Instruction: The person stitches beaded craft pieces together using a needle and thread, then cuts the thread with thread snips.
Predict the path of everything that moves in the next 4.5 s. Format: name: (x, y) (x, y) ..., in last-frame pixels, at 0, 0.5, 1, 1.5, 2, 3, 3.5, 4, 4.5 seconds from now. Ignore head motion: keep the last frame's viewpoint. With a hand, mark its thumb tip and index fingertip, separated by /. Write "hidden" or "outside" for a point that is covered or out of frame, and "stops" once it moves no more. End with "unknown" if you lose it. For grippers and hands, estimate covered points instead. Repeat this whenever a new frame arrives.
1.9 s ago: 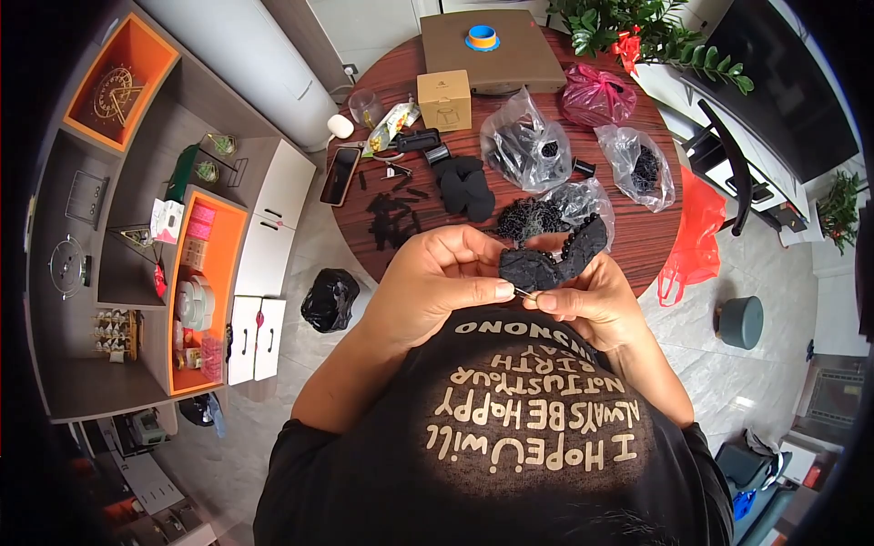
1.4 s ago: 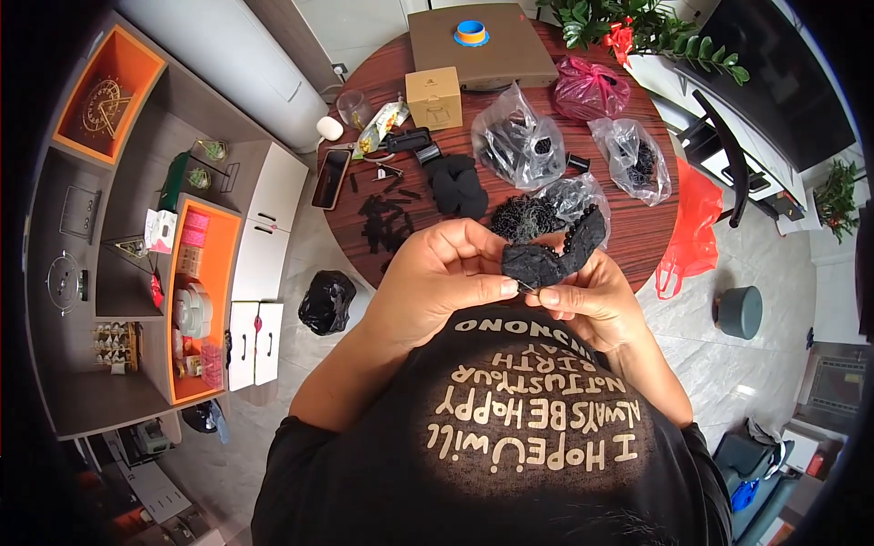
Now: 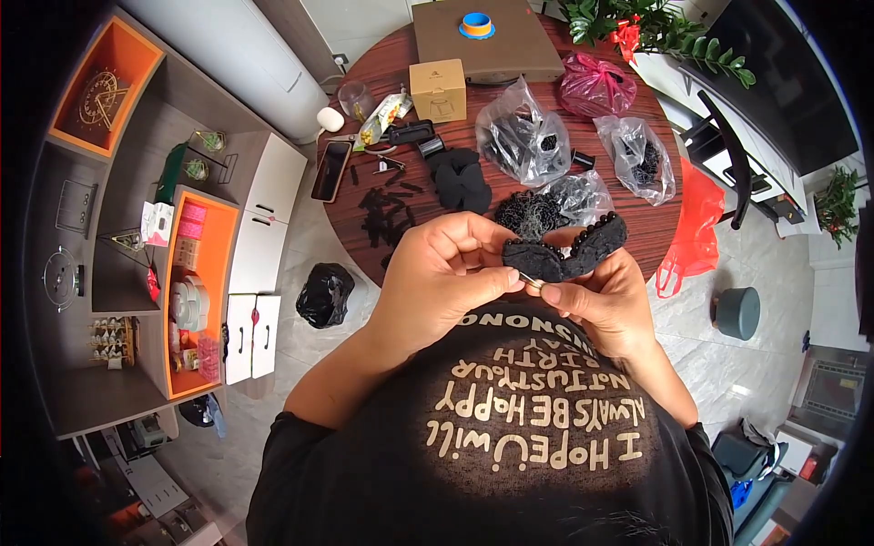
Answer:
black beaded bow: (564, 255) (563, 259) (559, 243) (558, 227) (558, 213) (556, 216) (558, 227) (569, 229) (560, 243)
sewing needle: (527, 280) (526, 283) (528, 269) (534, 248) (532, 232) (527, 245) (523, 248) (527, 251) (524, 264)
left hand: (513, 283)/(516, 245) (509, 287)/(513, 253) (515, 287)/(517, 252) (526, 280)/(516, 240) (522, 262)/(521, 238) (519, 272)/(517, 267) (511, 280)/(515, 277) (516, 278)/(511, 269) (505, 263)/(485, 248)
right hand: (545, 298)/(547, 235) (544, 301)/(543, 243) (546, 290)/(547, 250) (554, 266)/(568, 253) (552, 254)/(562, 249) (548, 260)/(560, 238) (538, 271)/(550, 262) (541, 270)/(546, 255) (538, 282)/(543, 271)

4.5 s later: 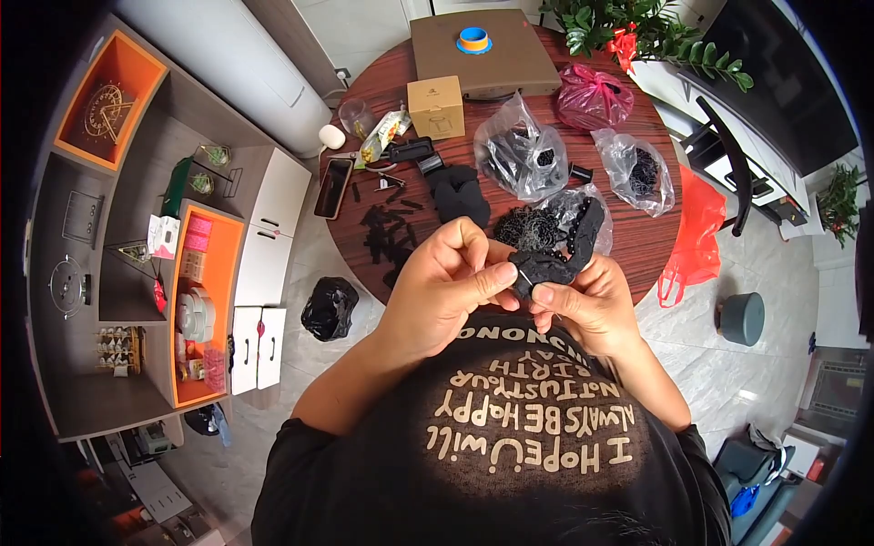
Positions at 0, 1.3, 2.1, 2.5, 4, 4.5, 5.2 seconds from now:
black beaded bow: (560, 254) (544, 245) (511, 280) (514, 273) (429, 362) (450, 309) (475, 254)
thread snips: hidden hidden hidden hidden (576, 313) (563, 298) (538, 289)
left hand: (505, 275)/(485, 260) (498, 263)/(498, 257) (469, 255)/(470, 245) (495, 301)/(492, 291) (444, 396)/(440, 390) (468, 337)/(466, 332) (499, 295)/(501, 287)
right hand: (539, 294)/(544, 283) (529, 283)/(531, 276) (511, 316)/(511, 309) (522, 312)/(515, 305) (466, 382)/(470, 382) (577, 301)/(578, 293) (536, 303)/(545, 290)

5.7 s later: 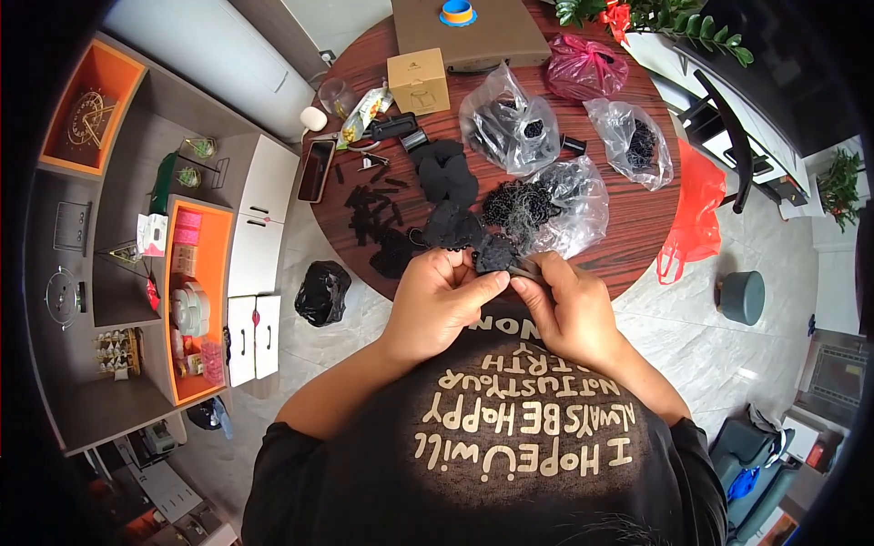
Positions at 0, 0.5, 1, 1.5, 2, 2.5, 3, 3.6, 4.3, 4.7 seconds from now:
black beaded bow: (474, 239) (469, 238) (465, 247) (475, 240) (479, 251) (401, 272) (423, 258) (394, 245) stops
sewing needle: hidden hidden hidden hidden hidden hidden hidden (471, 275) (541, 213) hidden
left hand: (498, 280)/(496, 284) (496, 277)/(497, 278) (470, 260)/(456, 274) (451, 240)/(456, 260) (481, 267)/(477, 267) (388, 273)/(386, 282) (410, 279)/(416, 282) (474, 247)/(504, 229) (513, 270)/(520, 270) (518, 279)/(521, 280)
right hand: (524, 283)/(534, 270) (525, 286)/(527, 273) (548, 264)/(549, 253) (514, 232)/(508, 222) (524, 245)/(519, 231) outside outside (524, 346)/(513, 336) (534, 254)/(535, 257) (534, 261)/(533, 264)

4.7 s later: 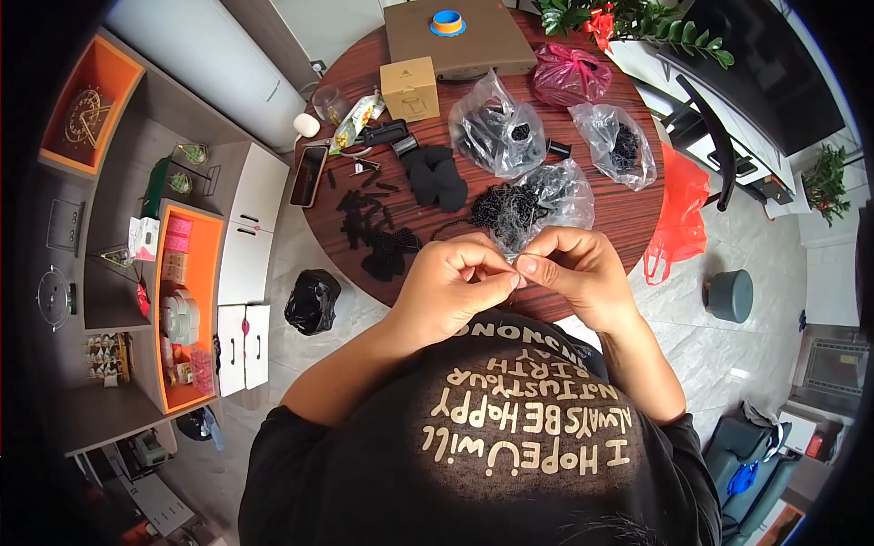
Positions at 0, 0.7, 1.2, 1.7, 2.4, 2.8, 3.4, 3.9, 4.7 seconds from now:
spool of black thread: (559, 149) (559, 149) (559, 149) (551, 169) (527, 228) (487, 245) (549, 252) (586, 174) (601, 178)
left hand: (510, 283)/(513, 285) (361, 366)/(356, 372) (413, 345)/(415, 343) unknown
right hand: (525, 266)/(524, 268) (527, 265)/(524, 266) (480, 281)/(487, 277) unknown

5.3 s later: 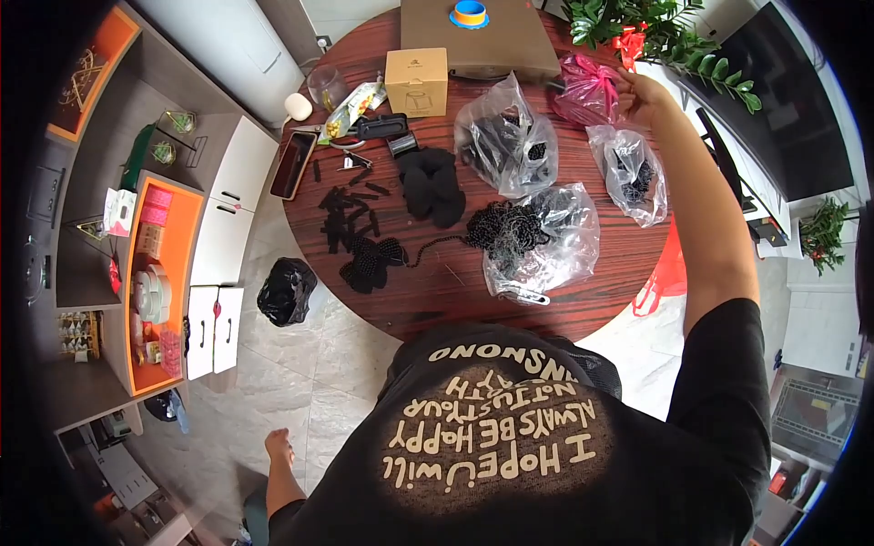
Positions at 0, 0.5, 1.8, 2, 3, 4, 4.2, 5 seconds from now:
left hand: (280, 433)/(280, 435) (322, 395)/(319, 394) (344, 415)/(342, 415) (336, 398)/(336, 400) (405, 351)/(404, 351) (293, 476)/(294, 477) (299, 471)/(300, 470) (482, 218)/(497, 214)
right hand: (618, 70)/(618, 78) (653, 2)/outside (540, 72)/(528, 74) (545, 111)/(532, 110) (500, 184)/(477, 192) (673, 54)/(654, 46) (749, 33)/(742, 31) outside

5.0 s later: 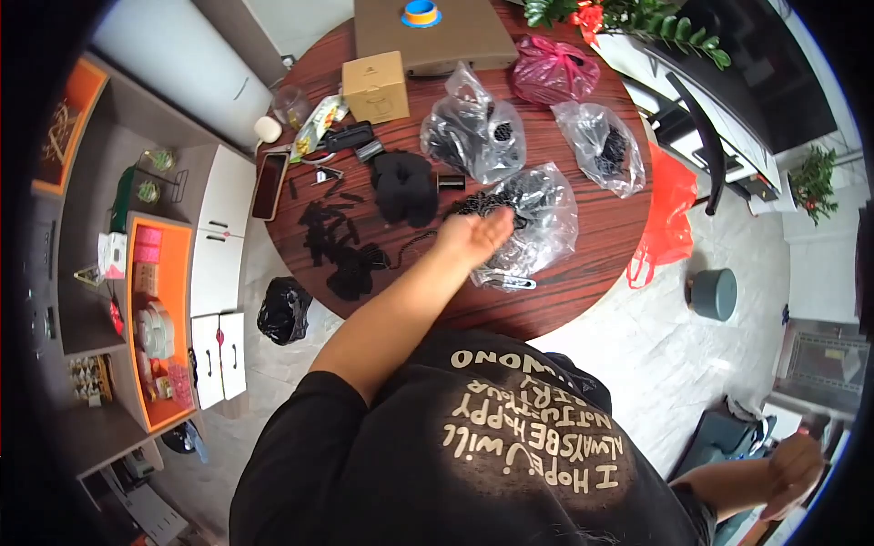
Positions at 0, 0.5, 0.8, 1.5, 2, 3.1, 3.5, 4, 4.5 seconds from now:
left hand: (473, 216)/(488, 210) (471, 125)/(469, 128) (506, 263)/(502, 262) (324, 463)/(325, 463) (311, 364)/(314, 362) (461, 230)/(457, 238) (404, 263)/(404, 271) (440, 276)/(438, 275) (426, 279)/(425, 278)
right hand: (764, 526)/(763, 522) (645, 340)/(645, 316) (497, 177)/(461, 200) (530, 141)/(519, 146) (619, 171)/(591, 181) (586, 256)/(571, 242) (647, 288)/(638, 284) (456, 304)/(458, 294) (505, 257)/(502, 261)

